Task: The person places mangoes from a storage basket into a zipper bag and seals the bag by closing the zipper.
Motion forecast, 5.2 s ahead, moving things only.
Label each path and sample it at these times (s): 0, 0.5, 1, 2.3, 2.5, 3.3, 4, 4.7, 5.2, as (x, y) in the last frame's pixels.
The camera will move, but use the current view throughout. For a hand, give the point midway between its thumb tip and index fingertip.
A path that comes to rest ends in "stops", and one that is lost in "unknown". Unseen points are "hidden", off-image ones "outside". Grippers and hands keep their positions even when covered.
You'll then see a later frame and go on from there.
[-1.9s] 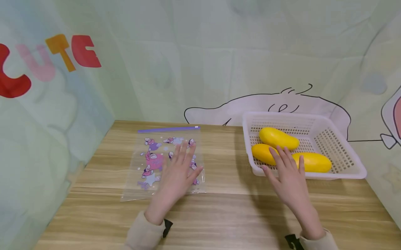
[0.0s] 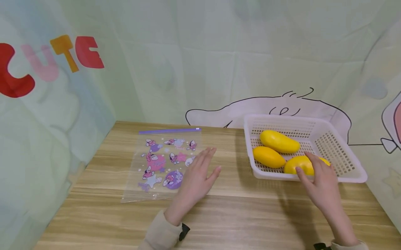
left hand: (210, 156) (217, 156) (222, 152) (228, 144) (229, 144) (237, 143) (242, 142) (244, 145) (244, 145)
right hand: (292, 158) (298, 158) (306, 155) (327, 146) (330, 145) (336, 147) (338, 149) stops

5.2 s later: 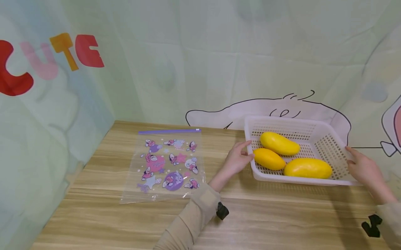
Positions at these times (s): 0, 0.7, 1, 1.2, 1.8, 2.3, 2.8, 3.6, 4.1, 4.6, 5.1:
white plastic basket with mangoes: (301, 152) (301, 152) (302, 152) (301, 152) (301, 154) (301, 155) (300, 157) (300, 159) (299, 161) (298, 163) (296, 165)
left hand: (245, 147) (244, 147) (244, 148) (243, 148) (242, 150) (242, 151) (240, 154) (238, 157) (238, 159) (235, 162) (233, 164)
right hand: (340, 153) (340, 153) (340, 152) (340, 152) (340, 153) (340, 155) (339, 157) (339, 159) (339, 160) (337, 162) (336, 164)

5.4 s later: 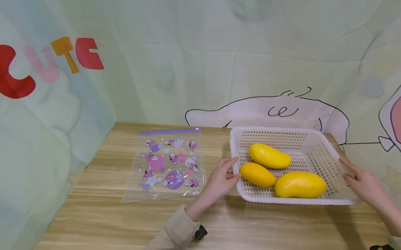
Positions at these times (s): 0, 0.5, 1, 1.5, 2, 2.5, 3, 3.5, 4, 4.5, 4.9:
left hand: (231, 165) (231, 165) (231, 164) (226, 164) (213, 162) (203, 164) (190, 165) (180, 160) (173, 156) (170, 156) (170, 159)

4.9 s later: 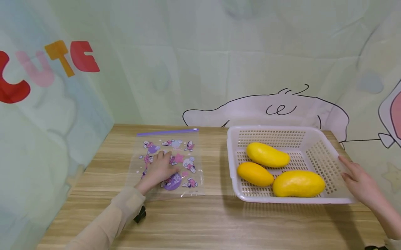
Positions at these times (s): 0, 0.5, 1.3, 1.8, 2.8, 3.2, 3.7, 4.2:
left hand: (168, 160) (168, 160) (168, 163) (167, 165) (167, 167) (166, 168) (167, 166) (169, 163)

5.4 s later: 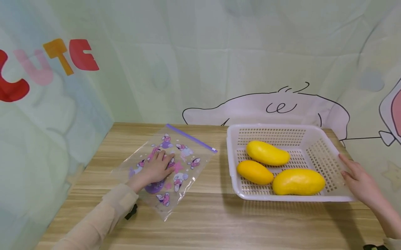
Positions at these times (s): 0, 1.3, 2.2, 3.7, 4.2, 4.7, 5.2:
left hand: (167, 160) (167, 163) (165, 167) (167, 169) (167, 170) (170, 164) (175, 161)

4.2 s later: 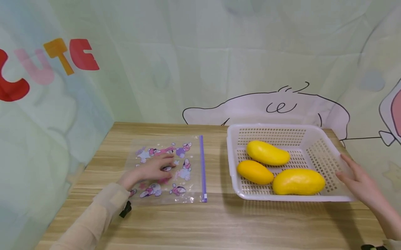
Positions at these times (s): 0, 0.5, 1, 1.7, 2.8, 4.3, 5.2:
left hand: (167, 169) (170, 164) (175, 161) (187, 160) (195, 167) (191, 163) (189, 161)
right hand: (330, 160) (328, 162) (325, 159) (309, 155) (283, 154) (259, 155) (243, 155)

